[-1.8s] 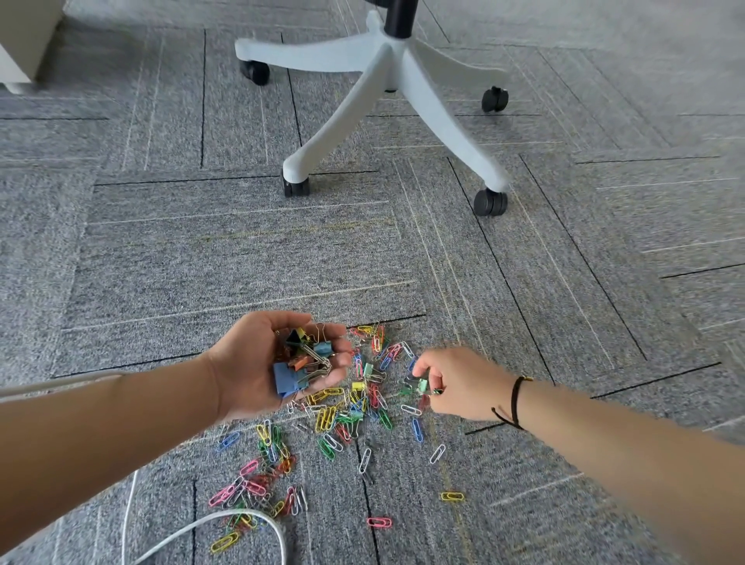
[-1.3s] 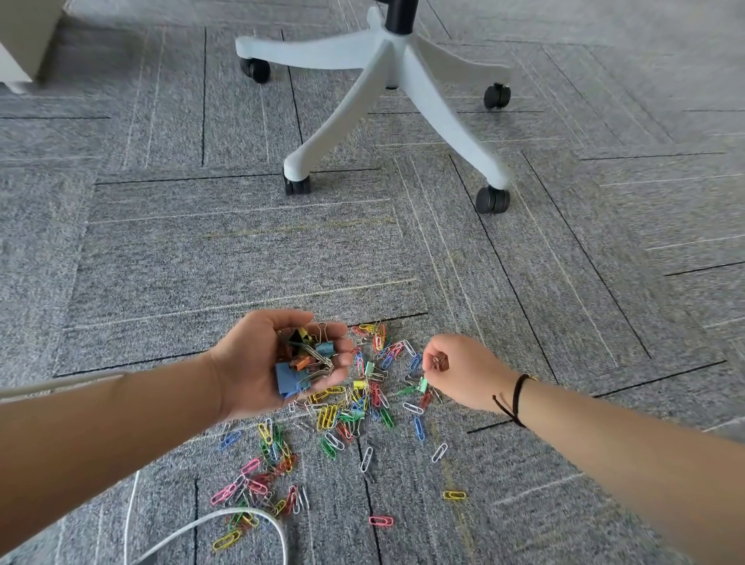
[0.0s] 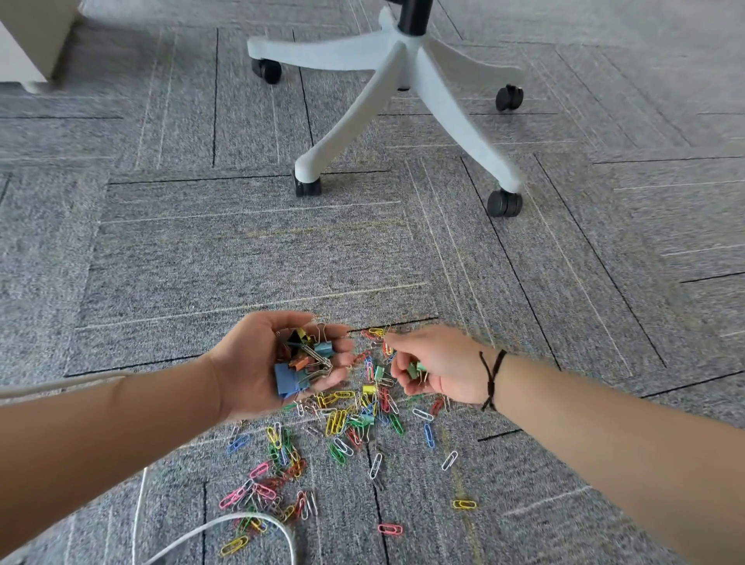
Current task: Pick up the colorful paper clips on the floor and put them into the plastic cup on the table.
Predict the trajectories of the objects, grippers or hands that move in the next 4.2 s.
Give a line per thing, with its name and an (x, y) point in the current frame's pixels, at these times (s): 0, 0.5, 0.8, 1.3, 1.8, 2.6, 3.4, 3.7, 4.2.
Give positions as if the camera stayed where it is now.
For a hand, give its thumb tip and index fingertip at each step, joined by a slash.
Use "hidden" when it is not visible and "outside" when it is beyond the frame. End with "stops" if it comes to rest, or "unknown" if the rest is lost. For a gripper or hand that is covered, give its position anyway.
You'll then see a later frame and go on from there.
bunch of assorted binder clips: (303, 360) (302, 363) (300, 362) (297, 358) (254, 348) hidden hidden hidden hidden
small green binder clip: (416, 372) (416, 370) (416, 369) (447, 332) (403, 310) hidden hidden hidden hidden
small green binder clip: (380, 373) (378, 378) (386, 355) (436, 313) (403, 283) hidden hidden hidden hidden
left hand: (314, 323)/(346, 336) (313, 324)/(344, 338) (308, 323)/(340, 337) (305, 319)/(337, 332) (231, 280)/(251, 267) unknown
right hand: (385, 337)/(402, 367) (374, 380)/(373, 363) (385, 359)/(383, 369) (425, 284)/(426, 307) (419, 263)/(391, 266) unknown

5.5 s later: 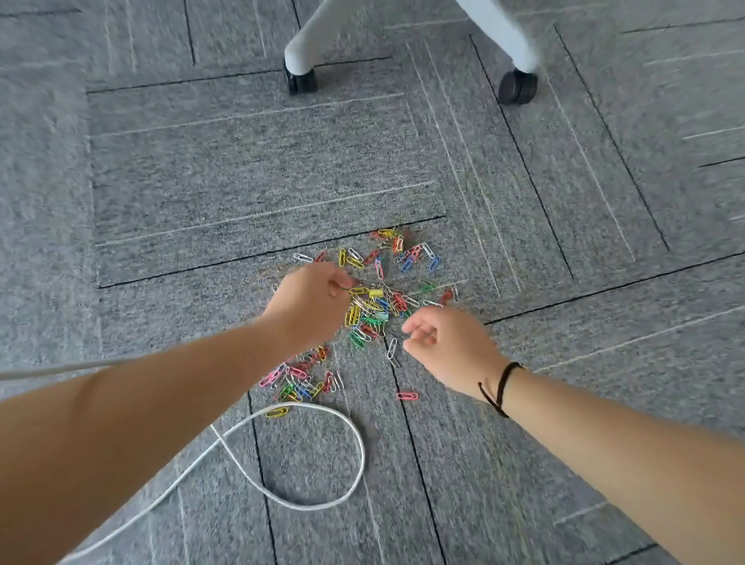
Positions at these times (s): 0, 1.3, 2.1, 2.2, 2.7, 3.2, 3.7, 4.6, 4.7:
small yellow binder clip: (376, 292) (352, 272) (328, 281) (331, 283) (315, 269) (311, 263) (315, 263) (313, 267) (307, 263)
small green binder clip: (381, 317) (385, 321) (371, 300) (369, 297) (302, 271) (298, 267) (302, 268) (305, 273) (299, 269)
small yellow binder clip: hidden hidden hidden hidden hidden (397, 244) (397, 247) (320, 269) (314, 267)
left hand: (335, 290)/(348, 285) (351, 282)/(360, 269) (332, 239)/(354, 273) (329, 234)/(356, 275) (305, 216)/(342, 258) (291, 208)/(338, 252) (298, 210)/(342, 254) (305, 213)/(349, 257) (297, 211)/(344, 251)
right hand: (407, 339)/(402, 331) (374, 319)/(385, 317) (382, 324)/(384, 317) (375, 302)/(379, 293) (423, 258)/(423, 248) (386, 249)/(385, 226) (386, 251)/(393, 238) (376, 220)/(369, 218) (416, 198)/(403, 211)

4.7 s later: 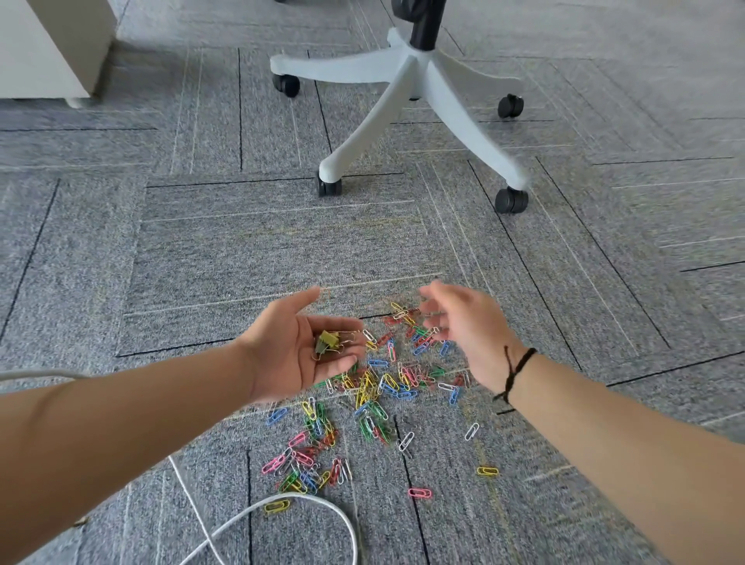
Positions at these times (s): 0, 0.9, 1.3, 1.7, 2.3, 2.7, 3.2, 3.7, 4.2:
white cable: (293, 495) (293, 495) (293, 495) (293, 495) (293, 495) (293, 495) (239, 514) (208, 554) (208, 554)

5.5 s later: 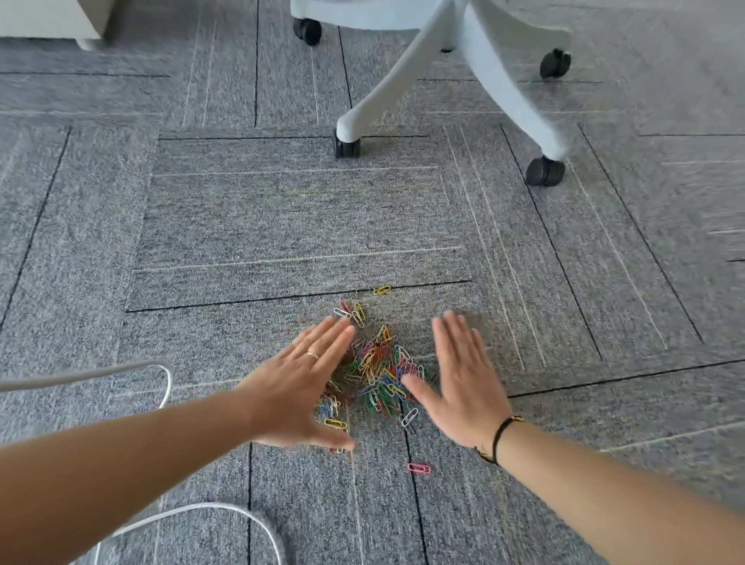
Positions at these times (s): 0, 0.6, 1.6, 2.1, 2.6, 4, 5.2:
bunch of colorful paper clips: (370, 368) (349, 386) (353, 388) (348, 389) (355, 385) (364, 367) (306, 353)
left hand: (361, 444)/(350, 324) (317, 449)/(300, 319) (331, 453)/(312, 332) (309, 430)/(293, 316) (331, 444)/(329, 329) (313, 310)/(354, 346) (318, 329)/(334, 336)
right hand: (410, 370)/(445, 314) (349, 325)/(360, 270) (381, 444)/(421, 356) (388, 454)/(407, 339) (379, 456)/(389, 337) (365, 317)/(383, 354) (412, 303)/(400, 314)

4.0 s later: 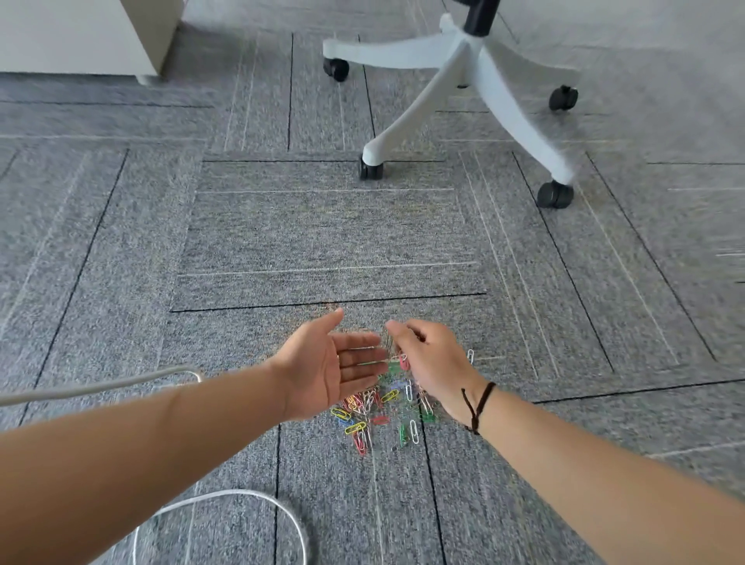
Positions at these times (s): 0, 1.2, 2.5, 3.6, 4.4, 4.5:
bunch of colorful paper clips: (384, 370) (333, 354) (252, 346) (222, 343) (244, 339) (246, 338)
bunch of colorful paper clips: (370, 410) (370, 410) (370, 410) (363, 407) (354, 432) (360, 438)
left hand: (341, 312)/(377, 348) (347, 328)/(361, 335) (277, 316)/(279, 324) (246, 315)/(247, 317) (266, 310)/(268, 313) (266, 309)/(271, 313)
right hand: (389, 320)/(404, 355) (433, 307)/(421, 318) (312, 324)/(317, 276) (298, 365)/(288, 320) (324, 451)/(315, 393) (345, 459)/(336, 406)

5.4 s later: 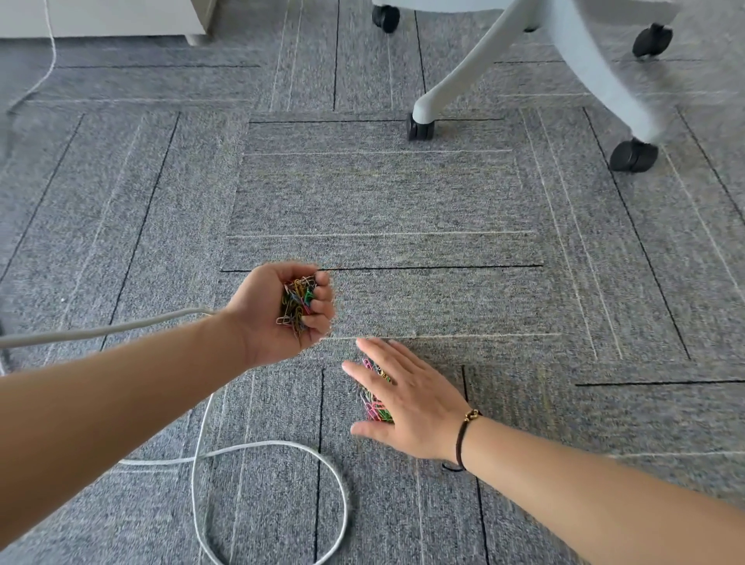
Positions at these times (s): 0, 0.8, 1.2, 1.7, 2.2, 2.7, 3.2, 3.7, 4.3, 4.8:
bunch of colorful paper clips: (298, 303) (313, 301) (318, 288) (284, 211) hidden hidden hidden hidden hidden hidden
bunch of colorful paper clips: (380, 396) (435, 349) (468, 321) (640, 189) hidden hidden hidden hidden hidden hidden
left hand: (321, 277)/(322, 281) (333, 276)/(338, 279) (338, 263)/(342, 262) (303, 121)/(306, 74) unknown
right hand: (352, 423)/(346, 358) (358, 385)/(386, 386) (444, 281)/(453, 294) (534, 143)/(570, 126) unknown

